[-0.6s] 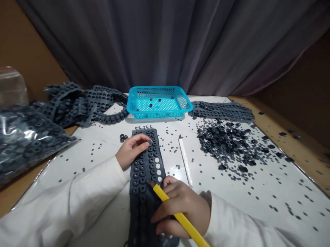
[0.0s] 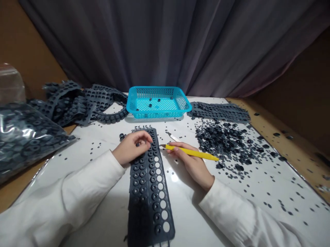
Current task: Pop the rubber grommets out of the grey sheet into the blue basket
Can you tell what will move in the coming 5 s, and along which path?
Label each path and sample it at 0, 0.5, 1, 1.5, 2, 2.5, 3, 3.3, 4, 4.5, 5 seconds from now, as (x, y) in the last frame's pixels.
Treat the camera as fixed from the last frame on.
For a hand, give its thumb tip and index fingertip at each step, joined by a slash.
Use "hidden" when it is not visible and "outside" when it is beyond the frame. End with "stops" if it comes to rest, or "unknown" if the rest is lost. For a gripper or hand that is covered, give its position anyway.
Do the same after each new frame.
yellow craft knife: (190, 152) (187, 156) (185, 152) (184, 153) (184, 152) (185, 156) (183, 155) (181, 149) stops
black rubber grommet: hidden hidden hidden hidden hidden hidden (150, 140) (146, 130) hidden hidden hidden
left hand: (150, 146)/(151, 143) (154, 155)/(159, 151) (155, 153)/(155, 156) (155, 150)/(154, 153) (153, 141)/(152, 143) (153, 137)/(155, 138) (151, 133)/(154, 138) (146, 129)/(150, 128) (156, 149)/(155, 151) (155, 145)/(155, 148) (152, 137)/(151, 137)
right hand: (175, 146)/(170, 144) (169, 155)/(167, 157) (168, 153)/(168, 158) (169, 154)/(169, 158) (168, 153)/(169, 158) (169, 155)/(166, 156) (168, 152)/(170, 153) stops

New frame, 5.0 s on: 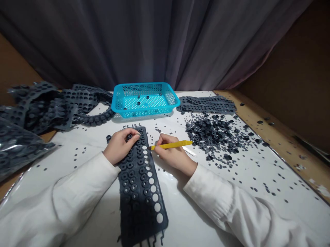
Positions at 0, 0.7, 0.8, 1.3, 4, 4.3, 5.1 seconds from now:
yellow craft knife: (171, 145) (172, 149) (172, 148) (172, 149) (171, 155) (153, 172) (150, 175)
white craft knife: (186, 149) (186, 149) (186, 149) (186, 149) (186, 149) (186, 149) (160, 136)
left hand: (140, 136)/(140, 137) (140, 122)/(144, 126) (139, 120)/(143, 126) (135, 112)/(140, 120) (156, 235)/(157, 225) (118, 162)/(117, 162) (118, 141)/(114, 148)
right hand: (156, 148)/(160, 148) (158, 149)/(159, 150) (158, 149)/(160, 150) (158, 149)/(160, 150) (154, 147)/(147, 143) (152, 154)/(144, 151) (168, 139)/(162, 135)

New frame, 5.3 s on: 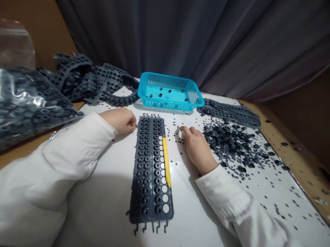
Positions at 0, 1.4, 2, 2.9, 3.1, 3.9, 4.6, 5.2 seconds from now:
white craft knife: (180, 130) (181, 147) (180, 150) (178, 151) (177, 151) (176, 150) (175, 155) (175, 156)
left hand: (132, 128)/(130, 131) (144, 146)/(146, 144) (146, 147)/(148, 146) (145, 147)/(148, 147) stops
right hand: (190, 138)/(180, 131) (158, 147)/(153, 143) (154, 151)/(151, 148) (153, 152)/(149, 150) stops

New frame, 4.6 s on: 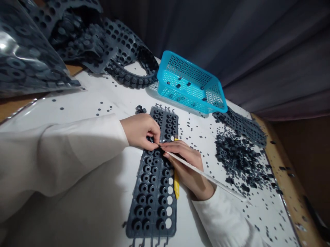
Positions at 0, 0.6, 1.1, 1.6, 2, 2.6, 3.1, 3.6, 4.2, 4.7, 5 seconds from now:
white craft knife: (205, 176) (206, 176) (204, 179) (207, 174) (206, 175) (204, 178) (207, 176) (222, 161) (220, 162) (200, 125) (200, 125)
left hand: (154, 143)/(156, 148) (154, 143)/(155, 148) (154, 143)/(156, 147) (154, 143)/(155, 147) (154, 143)/(156, 147) (155, 142)/(156, 147) (155, 145)/(157, 146) (151, 111)/(153, 110) (154, 121)/(153, 121) stops
right hand: (165, 153)/(160, 151) (166, 154)/(160, 152) (167, 153)/(161, 152) (166, 154)/(161, 151) (165, 154)/(159, 152) (166, 153)/(159, 151) (169, 153)/(164, 150) (186, 138)/(183, 137) (186, 140)/(184, 139) (165, 122)/(163, 119) (164, 125)/(162, 122)

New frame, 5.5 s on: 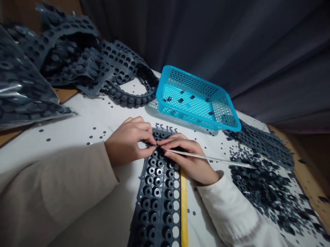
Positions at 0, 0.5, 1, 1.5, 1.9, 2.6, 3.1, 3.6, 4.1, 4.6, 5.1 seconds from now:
grey rubber grommet sheet: (161, 190) (161, 190) (161, 190) (161, 190) (161, 190) (161, 190) (161, 190) (161, 190) (161, 190) (161, 190) (156, 183)
yellow craft knife: (184, 203) (184, 203) (184, 203) (184, 203) (184, 203) (184, 203) (184, 203) (184, 203) (184, 203) (184, 203) (184, 211)
white craft knife: (207, 158) (209, 166) (209, 171) (209, 172) (214, 162) (224, 162) (228, 158) (229, 150) (226, 163) (203, 188) (208, 186)
left hand: (153, 145)/(154, 146) (153, 143)/(153, 147) (153, 144)/(153, 147) (153, 144)/(153, 147) (152, 144)/(155, 141) (152, 139)/(154, 133) (152, 138)/(154, 134) (152, 138)/(154, 135) (152, 137)/(154, 135) (164, 145)/(165, 137) outside
right hand: (164, 153)/(161, 150) (163, 154)/(159, 150) (163, 155)/(157, 152) (164, 153)/(158, 153) (170, 146)/(168, 144) (178, 138)/(177, 136) (184, 134)/(184, 134) (193, 130)/(192, 130) (192, 132)/(189, 132) (205, 168)/(199, 163) (182, 193)/(178, 193)

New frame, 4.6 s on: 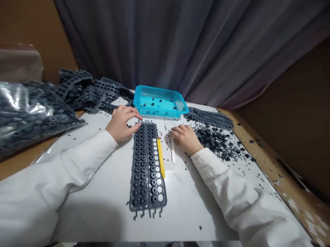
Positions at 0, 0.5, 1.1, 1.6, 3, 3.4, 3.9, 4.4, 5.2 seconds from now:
yellow craft knife: (161, 157) (164, 163) (185, 160) (183, 182) (188, 197) (187, 196) (186, 196) (191, 181) (195, 189)
black rubber grommet: hidden hidden hidden (155, 202) (155, 202) hidden hidden hidden (138, 167)
left hand: (140, 123)/(141, 121) (152, 204)/(154, 195) (154, 207)/(152, 198) (153, 203)/(152, 197) (157, 202)/(158, 198) (156, 203)/(148, 207) (152, 190)/(151, 195) (150, 176)/(148, 173) (136, 172)/(137, 168)
right hand: (172, 137)/(169, 136) (160, 152)/(158, 153) (171, 158)/(175, 164) (170, 178)/(170, 189) (171, 192)/(171, 190) (171, 193)/(171, 191) (171, 193)/(174, 192) (171, 180)/(168, 177) (169, 189)/(168, 189)

